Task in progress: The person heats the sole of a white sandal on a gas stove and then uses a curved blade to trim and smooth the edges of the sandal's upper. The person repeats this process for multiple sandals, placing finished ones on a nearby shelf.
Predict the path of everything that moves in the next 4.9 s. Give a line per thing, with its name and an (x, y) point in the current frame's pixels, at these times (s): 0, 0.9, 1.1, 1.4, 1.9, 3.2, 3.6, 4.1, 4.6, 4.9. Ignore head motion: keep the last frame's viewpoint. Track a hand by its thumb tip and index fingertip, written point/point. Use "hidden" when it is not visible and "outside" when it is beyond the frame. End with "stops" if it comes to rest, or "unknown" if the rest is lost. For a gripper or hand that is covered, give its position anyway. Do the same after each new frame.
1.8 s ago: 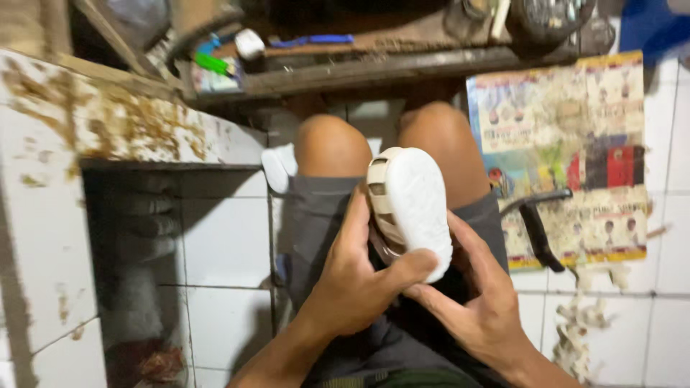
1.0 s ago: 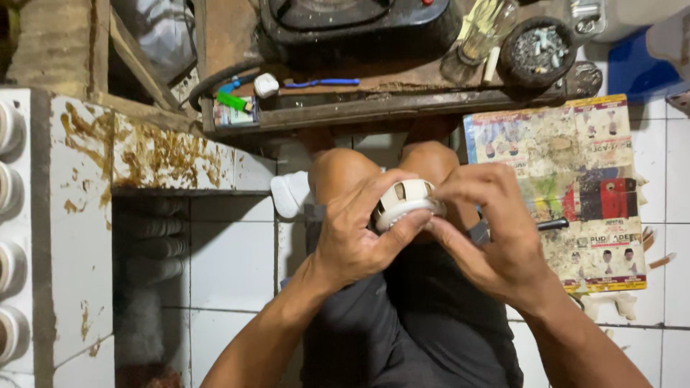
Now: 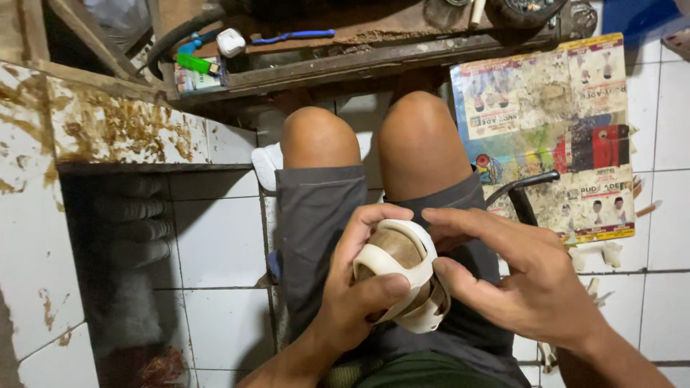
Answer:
cream-white child's sandal on a wooden last: (403, 275) (404, 267) (416, 266) (450, 280) (398, 244) (390, 237) (388, 236) (408, 247) (414, 270) (418, 269)
black cobbler's hammer with curved blade end: (520, 195) (520, 195) (520, 195) (521, 194) (527, 220) (525, 277) (528, 296) (561, 258) (516, 226) (516, 208)
left hand: (402, 282)/(404, 217) (421, 291)/(402, 228) (448, 306)/(423, 219) (481, 341)/(448, 224) (387, 233)/(399, 193) (360, 206)/(388, 181) (339, 197)/(370, 179) (334, 223)/(376, 213) (427, 314)/(417, 251) (433, 304)/(420, 249)
right hand: (445, 266)/(438, 215) (452, 273)/(442, 240) (469, 271)/(460, 235) (510, 208)/(521, 173) (515, 216)/(479, 206) (483, 294)/(454, 275) (490, 297)/(465, 271) (526, 262)/(488, 241) (502, 246)/(460, 247) (484, 255)/(454, 243)

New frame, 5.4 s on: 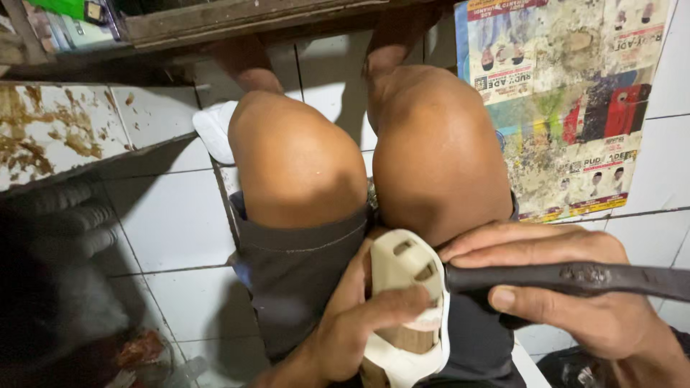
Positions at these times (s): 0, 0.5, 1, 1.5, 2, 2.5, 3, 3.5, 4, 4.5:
cream-white child's sandal on a wooden last: (408, 307) (401, 289) (402, 288) (394, 278) (395, 282) (402, 283) (411, 302) (421, 287) (413, 297) (435, 289)
black cobbler's hammer with curved blade end: (571, 278) (562, 325) (565, 335) (560, 336) (556, 305) (568, 293) (570, 297) (587, 286) (584, 288) (608, 254)
left hand: (416, 294)/(418, 257) (408, 256)/(422, 251) (390, 241)/(415, 237) (402, 261)/(417, 256) (399, 255)/(418, 241) (409, 263)/(427, 252) (411, 260)/(425, 248) (448, 314)/(424, 267) (436, 297)/(421, 253) (460, 327)/(433, 262)
right hand: (496, 299)/(464, 265) (492, 331)/(462, 295) (503, 345)/(467, 311) (483, 341)/(461, 301) (492, 322)/(459, 287) (498, 291)/(469, 256) (497, 297)/(474, 263) (523, 298)/(485, 266) (515, 298)/(488, 262) (555, 298)/(497, 266)

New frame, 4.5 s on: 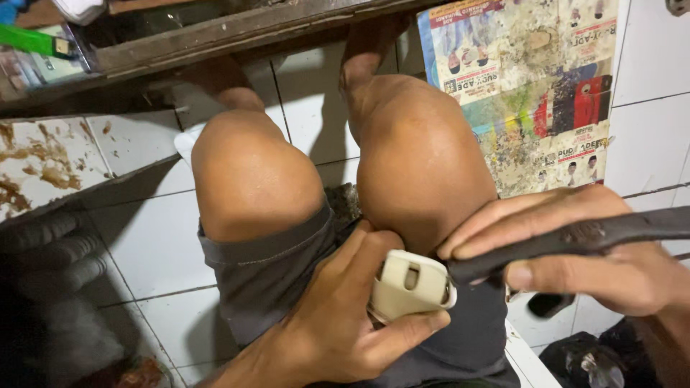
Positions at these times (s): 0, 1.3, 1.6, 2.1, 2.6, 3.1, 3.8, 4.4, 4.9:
cream-white child's sandal on a wooden last: (412, 287) (343, 238) (341, 235) (336, 234) (337, 235) (336, 232) (362, 246) (365, 286) (369, 287)
black cobbler's hammer with curved blade end: (566, 239) (537, 344) (543, 351) (526, 377) (512, 373) (531, 307) (538, 270) (534, 309) (515, 283)
left hand: (439, 322)/(408, 261) (332, 217)/(316, 176) (342, 223)/(302, 178) (345, 216)/(321, 182) (337, 215)/(320, 178) (371, 237)/(275, 182) (410, 278)/(316, 182) (342, 279)/(354, 210) (377, 281)/(375, 221)
right hand: (523, 285)/(469, 260) (504, 297)/(454, 253) (478, 296)/(451, 247) (462, 309)/(449, 258) (455, 324)/(437, 284) (478, 301)/(445, 266) (494, 297)/(456, 269) (477, 308)/(449, 279) (466, 290)/(433, 262)

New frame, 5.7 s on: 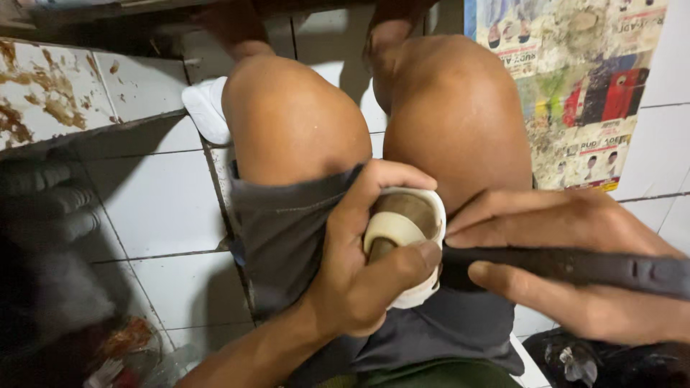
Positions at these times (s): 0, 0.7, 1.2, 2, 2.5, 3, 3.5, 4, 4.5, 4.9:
cream-white child's sandal on a wooden last: (403, 244) (403, 245) (407, 247) (501, 286) (533, 295) (504, 326) (550, 377) (606, 159) (571, 205) (588, 248)
black cobbler's hammer with curved blade end: (566, 266) (574, 286) (569, 244) (523, 145) (645, 187) stops
left hand: (426, 246)/(425, 188) (410, 248)/(415, 185) (428, 270)/(431, 213) (549, 387)/(511, 209) outside/(557, 197) outside/(553, 298) outside/(551, 291) (569, 206)/(591, 103) (589, 228)/(595, 155) (569, 298)/(598, 207)
right hand: (495, 273)/(460, 249) (491, 281)/(469, 248) (484, 258)/(450, 225) (511, 146)/(527, 121) (507, 331)/(575, 268) (501, 382)/(503, 234) outside/(552, 305) (626, 211)/outside (572, 212)/(605, 125) (591, 270)/(596, 194)

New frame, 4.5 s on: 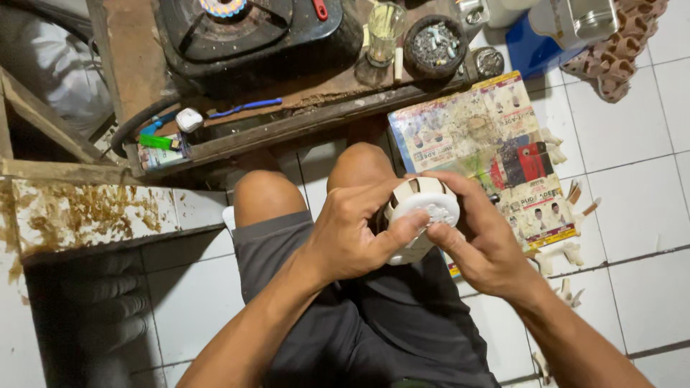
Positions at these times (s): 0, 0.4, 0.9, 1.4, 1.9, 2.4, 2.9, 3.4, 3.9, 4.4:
cream-white child's sandal on a wooden last: (420, 218) (434, 239) (425, 273) (429, 303) (435, 297) (464, 225) (537, 180) (536, 178) (525, 137) (441, 169)
left hand: (417, 222)/(417, 188) (434, 274)/(423, 212) (394, 290)/(399, 228) (436, 330)/(383, 289) (426, 331)/(380, 280) (400, 283)/(374, 226) (360, 255)/(364, 235) (349, 245)/(360, 234) (354, 239)/(365, 230) (382, 266)/(335, 202)
right hand: (431, 225)/(428, 174) (443, 254)/(432, 209) (423, 302)/(461, 258) (442, 321)/(480, 289) (455, 304)/(481, 297) (476, 253)/(500, 230) (522, 195)/(561, 187) (535, 197)/(557, 190) (544, 161)/(502, 145) (449, 219)/(434, 204)

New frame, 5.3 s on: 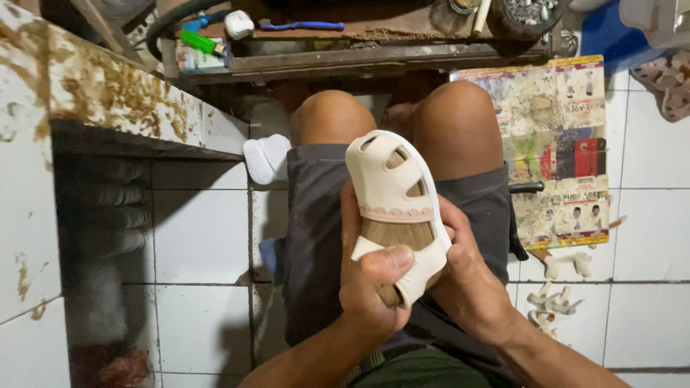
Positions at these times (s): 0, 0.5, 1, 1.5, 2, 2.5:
cream-white child's sandal on a wooden last: (397, 216) (400, 213) (404, 210) (405, 207) (404, 200) (403, 193)
black cobbler's hammer with curved blade end: (516, 205) (511, 206) (566, 233) (538, 238) (510, 264) (520, 223)
left hand: (391, 259)/(387, 169) (400, 213)/(391, 179) (399, 205)/(390, 172) (405, 211)/(397, 168) (398, 206)/(402, 165) (409, 200)/(394, 151)
right hand: (458, 241)/(420, 195) (506, 214)/(515, 182) (533, 239)/(512, 223) (472, 258)/(453, 240) (478, 263)/(458, 241) (458, 228)/(448, 215)

